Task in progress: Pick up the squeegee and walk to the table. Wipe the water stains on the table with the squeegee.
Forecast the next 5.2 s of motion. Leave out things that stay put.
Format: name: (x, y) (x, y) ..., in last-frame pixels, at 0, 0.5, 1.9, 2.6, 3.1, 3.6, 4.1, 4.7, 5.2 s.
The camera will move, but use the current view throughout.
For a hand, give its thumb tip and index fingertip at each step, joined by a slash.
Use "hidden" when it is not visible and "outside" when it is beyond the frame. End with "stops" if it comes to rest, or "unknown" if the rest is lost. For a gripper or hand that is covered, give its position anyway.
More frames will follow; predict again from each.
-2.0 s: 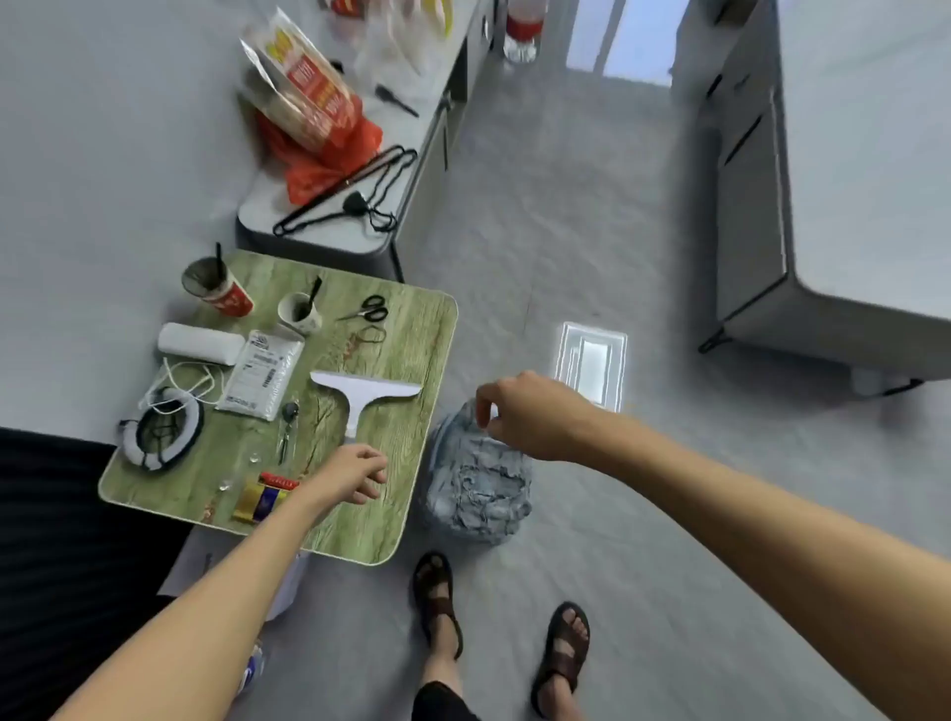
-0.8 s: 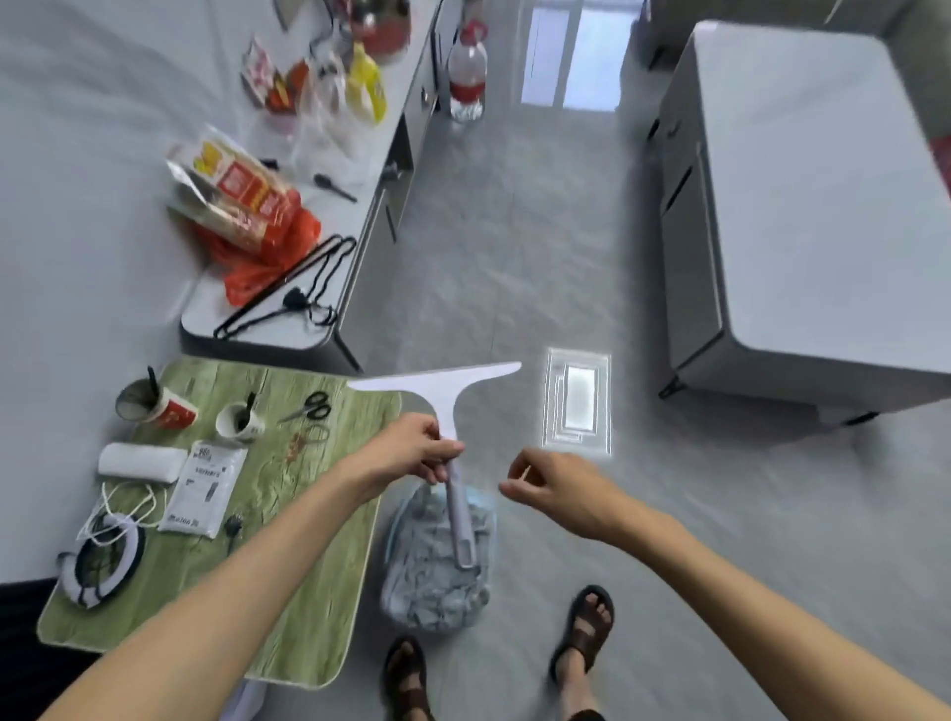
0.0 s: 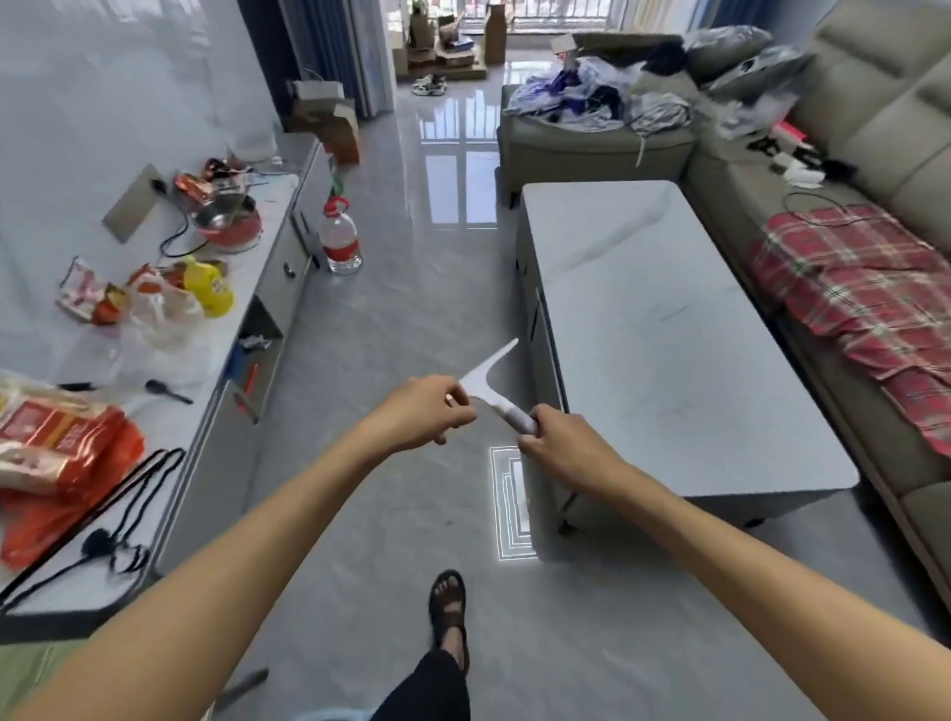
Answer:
white plastic squeegee: (478, 385) (538, 251) (551, 145) (539, 171) (576, 181) (537, 174) (575, 193) (538, 175) (605, 187)
left hand: (471, 412)/(468, 413) (510, 232)/(505, 233) (529, 137)/(525, 138) (532, 180)/(534, 179) (533, 182)/(536, 183) (528, 180)/(532, 180) (536, 185)/(541, 186) (527, 175)/(528, 175) (563, 182)/(564, 185)
right hand: (525, 438)/(537, 441) (566, 268)/(575, 279) (560, 156)/(560, 166) (550, 179)/(550, 190) (587, 195)/(587, 207) (543, 181)/(546, 190) (582, 207)/(583, 217) (547, 177)/(551, 188) (614, 198)/(612, 211)

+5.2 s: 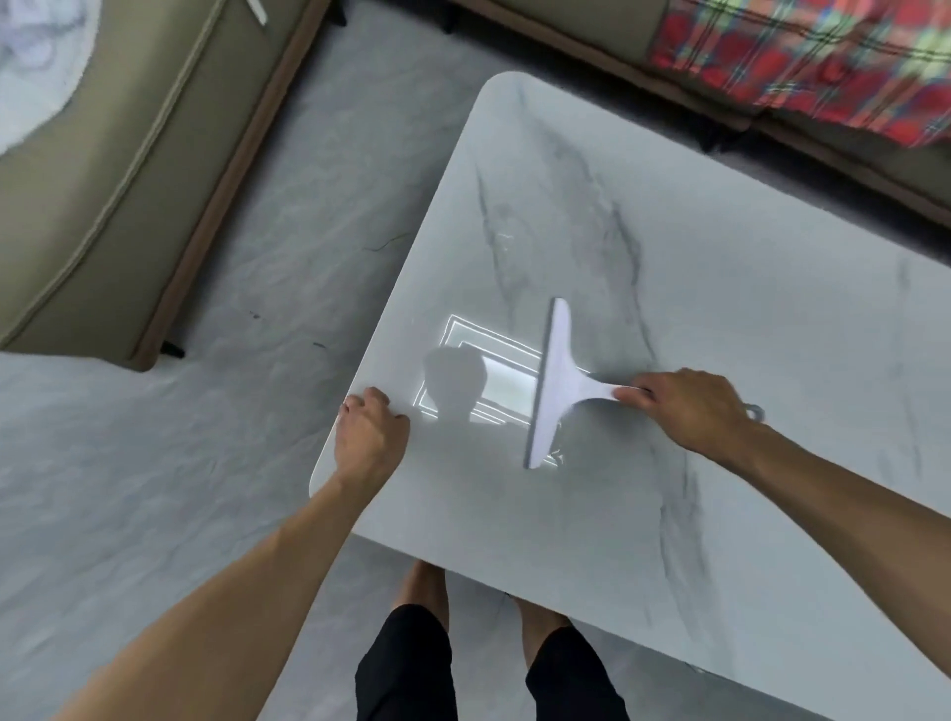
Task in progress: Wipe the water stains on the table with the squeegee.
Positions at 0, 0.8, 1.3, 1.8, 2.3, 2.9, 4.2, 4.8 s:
white plastic squeegee: (571, 385) (429, 337) (642, 292) (519, 60) (654, 223) (528, 86) (768, 329) (825, 282)
left hand: (387, 417)/(380, 401) (366, 377)/(351, 359) (483, 324)/(420, 264) (488, 321)/(421, 251) (491, 317)/(422, 249) (489, 319)/(420, 252) (560, 327)/(550, 265) (563, 313)/(550, 265)
right hand: (619, 386)/(629, 398) (471, 330)/(493, 347) (700, 283)/(719, 323) (549, 81)/(532, 81) (711, 262)/(691, 232) (561, 131)/(540, 114) (805, 383)/(793, 345) (834, 328)/(834, 305)

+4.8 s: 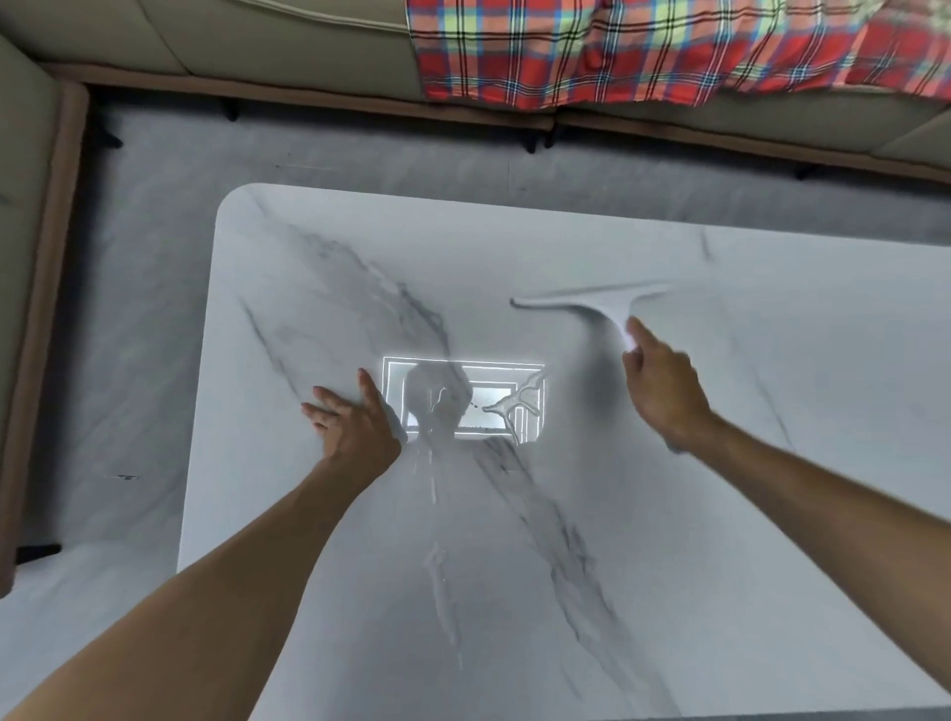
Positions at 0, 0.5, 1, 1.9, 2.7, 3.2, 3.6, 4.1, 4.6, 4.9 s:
white plastic squeegee: (612, 305) (581, 254) (487, 399) outside (627, 531) outside (549, 646) outside (408, 706) (607, 638)
left hand: (375, 420)/(348, 371) (375, 420)/(355, 365) (346, 477)/(330, 424) (228, 717)/(238, 681) (362, 657)/(351, 619) outside/(285, 718) outside/(359, 682) outside outside (458, 699)/(450, 659)
right hand: (632, 352)/(631, 323) (586, 284)/(575, 276) (544, 442)/(517, 405) outside/(345, 718) (682, 557)/(665, 539) outside (611, 659)/(585, 628) outside (472, 706)/(435, 683) (687, 658)/(654, 629)

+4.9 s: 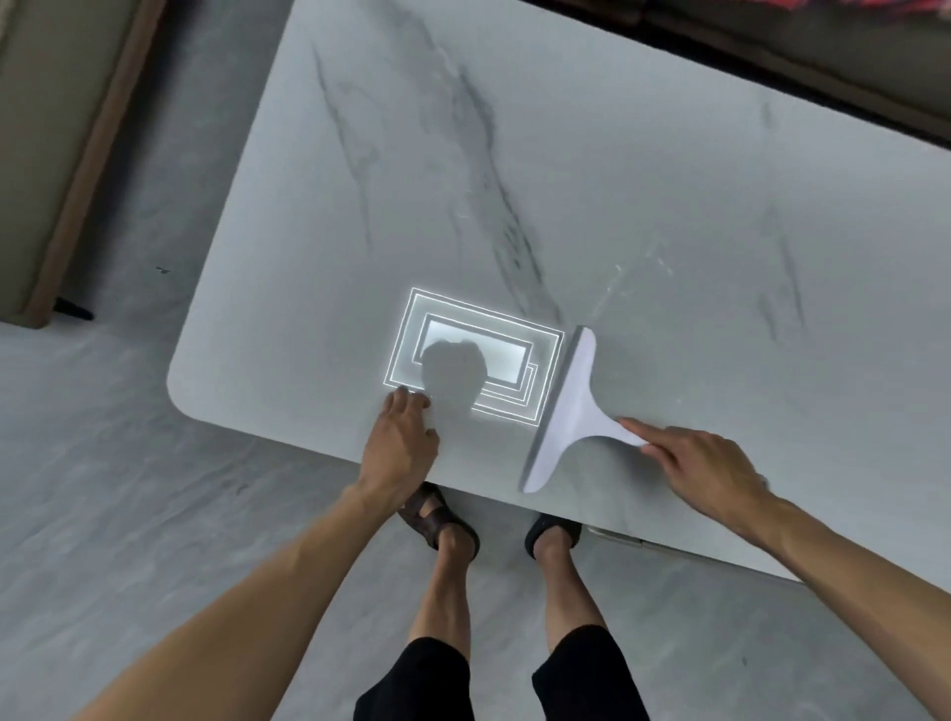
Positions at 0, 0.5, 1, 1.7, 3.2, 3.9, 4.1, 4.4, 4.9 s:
white plastic squeegee: (580, 416) (533, 476) (684, 445) (623, 488) (748, 328) (656, 105) (695, 192) (818, 275) (797, 105)
left hand: (429, 432)/(428, 405) (463, 455)/(464, 428) (551, 476)/(541, 444) (514, 452)/(511, 436) (581, 352)/(567, 317) (572, 311)/(540, 276) (573, 311)/(540, 275) (604, 309)/(583, 278) (689, 296)/(656, 251)
right hand: (651, 443)/(627, 408) (583, 482)/(559, 462) (752, 445)/(725, 430) (662, 479)/(637, 469) (819, 343)/(792, 331) (693, 126)/(675, 111) (746, 220)/(728, 194) (889, 290)/(862, 264) (828, 145)/(810, 113)

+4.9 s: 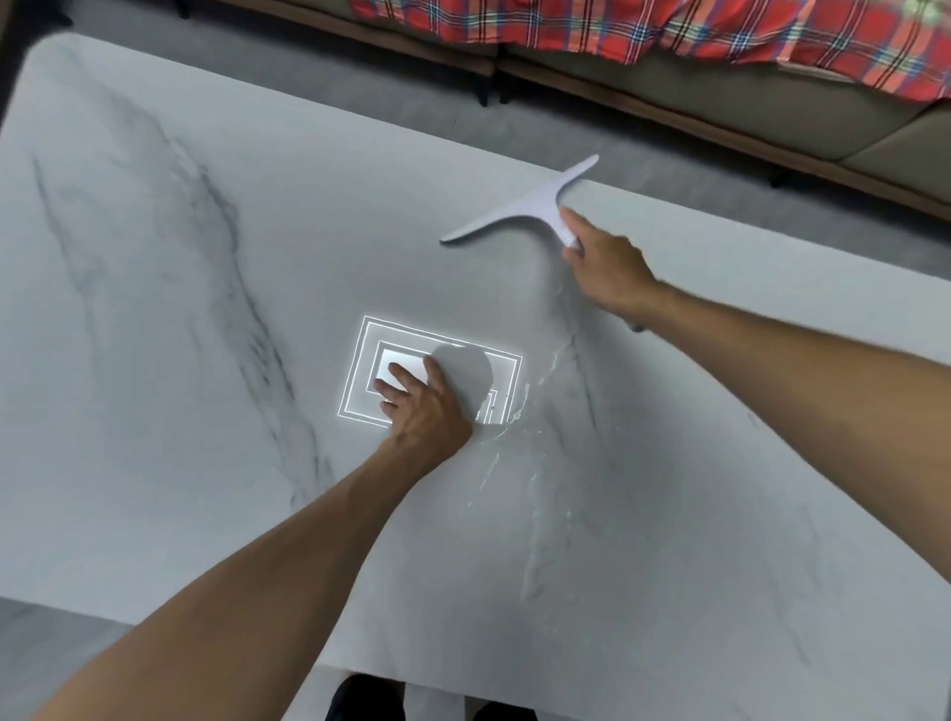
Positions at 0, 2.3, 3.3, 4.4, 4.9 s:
white plastic squeegee: (541, 205) (696, 459) (559, 516) (451, 601) (572, 647)
left hand: (444, 415)/(420, 359) (423, 421)/(414, 384) (362, 588)/(364, 542) (349, 628)/(352, 583) (388, 641)/(386, 597)
right hand: (575, 250)/(561, 210) (736, 513)/(722, 464) (632, 578)/(601, 534) (511, 624)/(483, 590) (619, 693)/(598, 644)

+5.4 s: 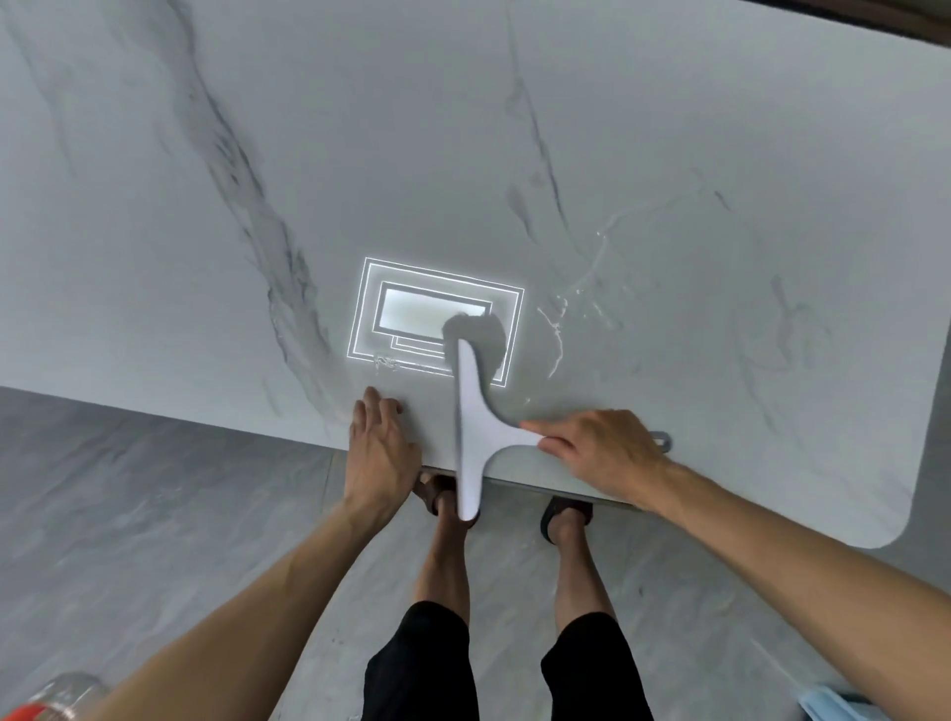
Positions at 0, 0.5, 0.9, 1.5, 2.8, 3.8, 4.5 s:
white plastic squeegee: (483, 433) (590, 433) (338, 414) (649, 413) (816, 421) (662, 331) (763, 23)
left hand: (399, 448)/(398, 417) (429, 441)/(429, 422) (303, 428)/(300, 413) (504, 444)/(501, 409) (595, 452)/(571, 428) (525, 387)/(510, 366) (586, 329)/(552, 269)
right hand: (538, 440)/(518, 419) (637, 438)/(610, 415) (387, 413)/(363, 399) (726, 436)/(697, 408) (889, 422)/(856, 406) (724, 338)/(704, 324) (790, 46)/(756, 44)

